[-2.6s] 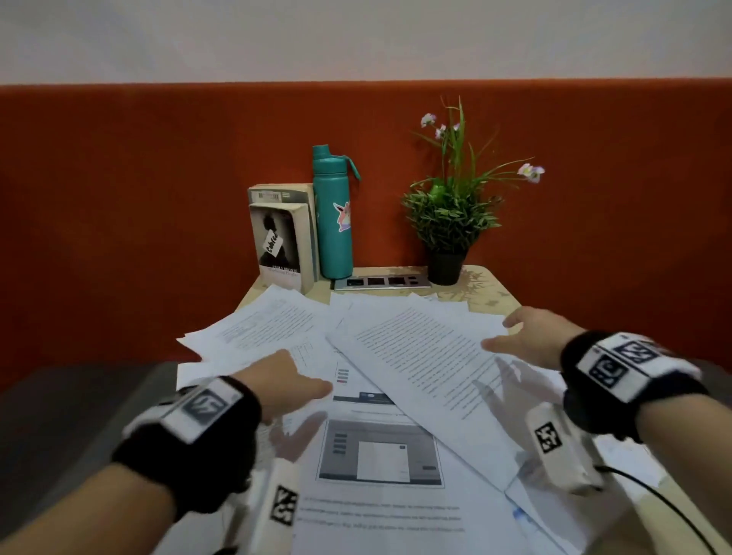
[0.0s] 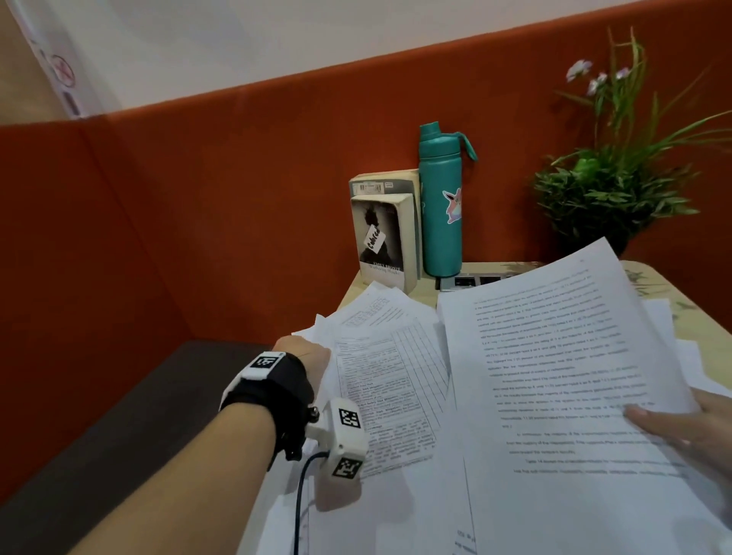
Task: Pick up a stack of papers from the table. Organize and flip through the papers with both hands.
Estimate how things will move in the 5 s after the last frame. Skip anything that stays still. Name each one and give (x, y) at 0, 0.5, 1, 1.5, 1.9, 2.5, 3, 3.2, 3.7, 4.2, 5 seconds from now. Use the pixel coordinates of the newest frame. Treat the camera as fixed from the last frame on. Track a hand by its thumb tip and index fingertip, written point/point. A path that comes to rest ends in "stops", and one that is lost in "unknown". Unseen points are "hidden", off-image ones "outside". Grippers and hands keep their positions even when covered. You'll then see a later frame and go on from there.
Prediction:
stack of white printed papers: hidden (496, 405) (489, 395) (502, 360) (462, 324) (494, 347) (399, 374) (361, 384) (341, 395) (332, 394) (319, 382)

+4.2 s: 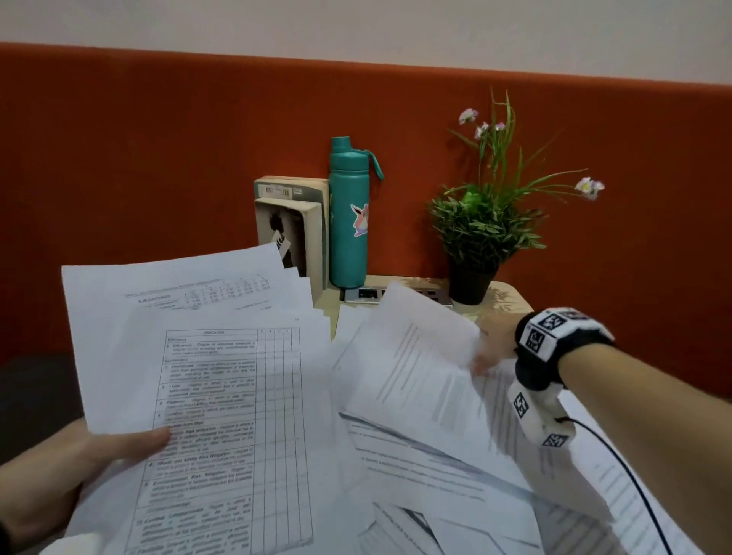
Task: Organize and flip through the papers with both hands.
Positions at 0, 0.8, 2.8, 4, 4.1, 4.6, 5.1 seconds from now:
stack of white printed papers: (217, 418) (199, 405) (230, 403) (295, 344) (300, 293) (375, 351) (430, 392)
left hand: (173, 447)/(193, 403) (151, 422)/(170, 384) (172, 438)/(206, 385) (225, 372)/(242, 324) (216, 340)/(236, 290) (220, 438)/(171, 449) (302, 524)/(285, 474)
right hand: (476, 370)/(481, 350) (474, 317)/(470, 313) (473, 372)/(483, 367) (362, 333)/(392, 319) (361, 317)/(366, 302) unknown

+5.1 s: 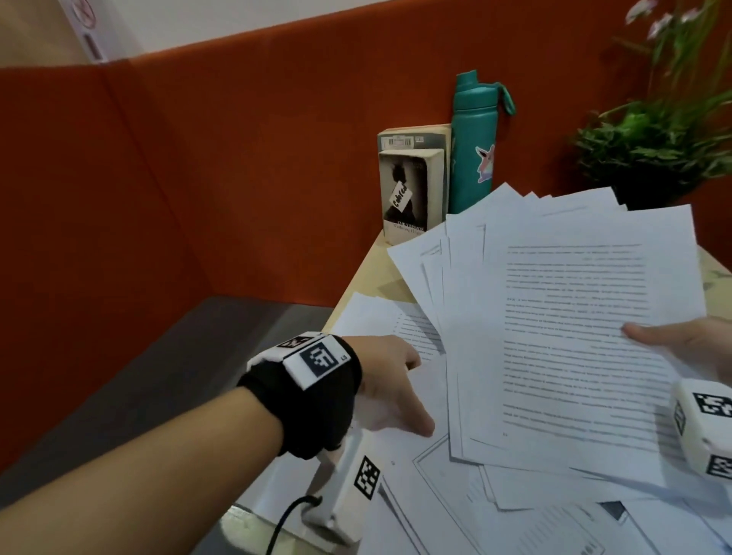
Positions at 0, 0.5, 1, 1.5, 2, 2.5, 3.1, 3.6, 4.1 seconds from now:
stack of white printed papers: (566, 343) (573, 338) (576, 341) (569, 327) (519, 353) (531, 339) (533, 343) (537, 333) (506, 316)
left hand: (440, 430)/(420, 392) (391, 395)/(386, 365) (321, 350)/(315, 335) (368, 272)/(374, 265) (480, 344)/(459, 332) (372, 368)/(316, 339) (373, 360)/(372, 354) (309, 261)/(298, 260) (407, 289)/(403, 282)
right hand: (622, 330)/(597, 314) (632, 335)/(596, 319) (619, 330)/(601, 316) (608, 320)/(591, 310) (571, 336)/(563, 334) (565, 338)/(564, 333) (576, 345)/(566, 335) (585, 341)/(567, 334) (603, 290)/(580, 303)

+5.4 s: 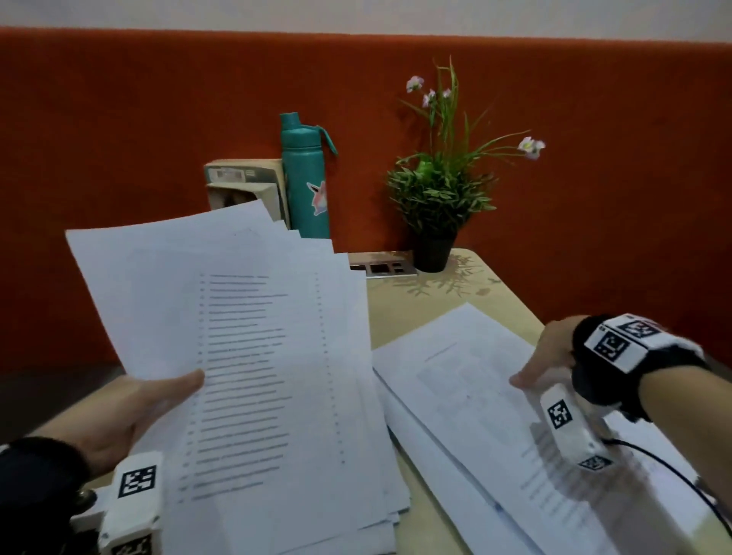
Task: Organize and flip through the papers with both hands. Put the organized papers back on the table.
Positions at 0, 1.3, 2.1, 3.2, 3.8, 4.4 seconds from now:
stack of white printed papers: (257, 378) (281, 383) (307, 294) (335, 230) (331, 233) (340, 243)
left hand: (211, 386)/(224, 364) (237, 370)/(247, 355) (242, 312)/(257, 288) (260, 189)/(194, 143) (258, 249)/(247, 220) (403, 148)/(381, 34)
right hand: (508, 380)/(546, 371) (447, 239)/(462, 246) (373, 284)/(371, 270) (427, 148)/(464, 142) (407, 211)/(407, 203) (399, 215)/(394, 198)

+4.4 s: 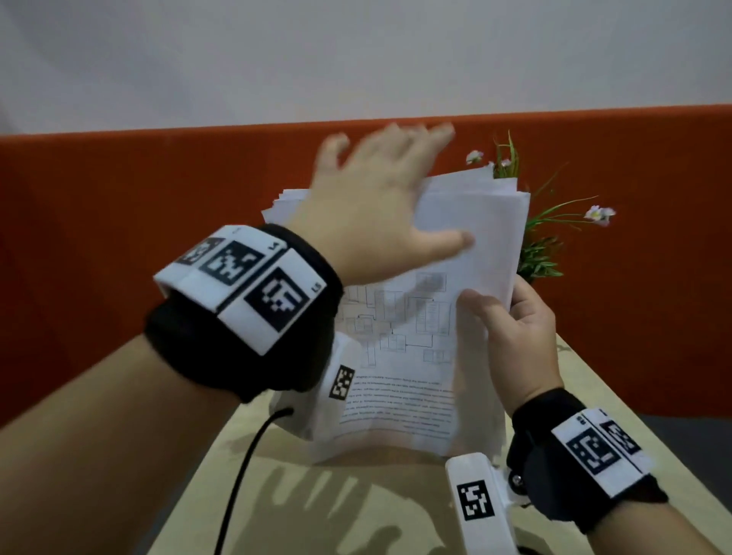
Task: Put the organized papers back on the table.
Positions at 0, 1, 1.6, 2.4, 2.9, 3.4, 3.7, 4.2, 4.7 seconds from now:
stack of white printed papers: (406, 315) (385, 309) (394, 333) (392, 356) (395, 315) (406, 321) stops
left hand: (473, 238)/(451, 139) (270, 261)/(263, 245) (301, 310)/(289, 296) (310, 355)/(301, 337) (355, 229)/(341, 204) (330, 284)/(331, 272) (327, 295)/(332, 281) (318, 280)/(330, 271) (343, 276)/(323, 250)
right hand: (465, 291)/(459, 275) (492, 289)/(490, 273) (492, 313)/(495, 301) (471, 337)/(483, 318) (440, 273)/(435, 264) (466, 290)/(474, 278) (482, 320)/(501, 306) (467, 286)/(478, 276) (468, 269)/(488, 249)

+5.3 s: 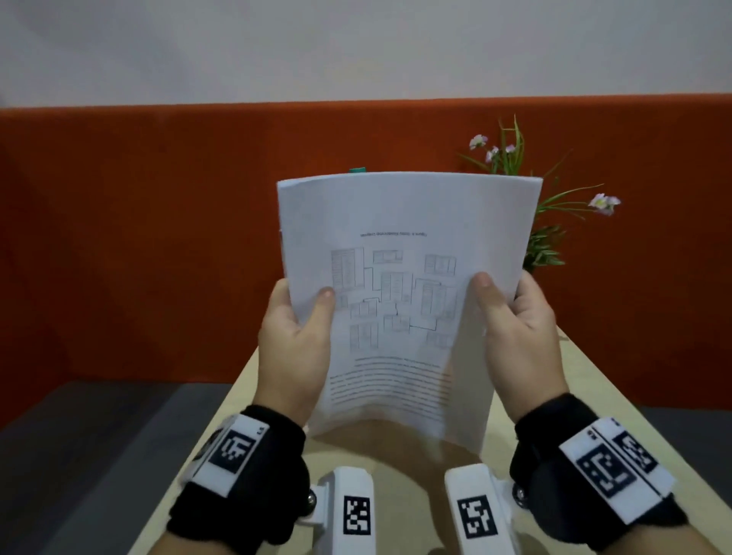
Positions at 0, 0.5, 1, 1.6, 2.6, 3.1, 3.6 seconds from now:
stack of white printed papers: (404, 303) (407, 317) (462, 341) (442, 416) outside outside outside
left hand: (329, 283)/(328, 271) (319, 339)/(329, 321) (365, 252)/(377, 259) (295, 407)/(298, 381) outside/(293, 526) outside/(268, 511) outside
right hand: (478, 270)/(473, 266) (490, 311)/(476, 315) (558, 269)/(555, 240) (594, 431)/(579, 398) outside/(594, 545) outside/(601, 495) outside/(442, 554)

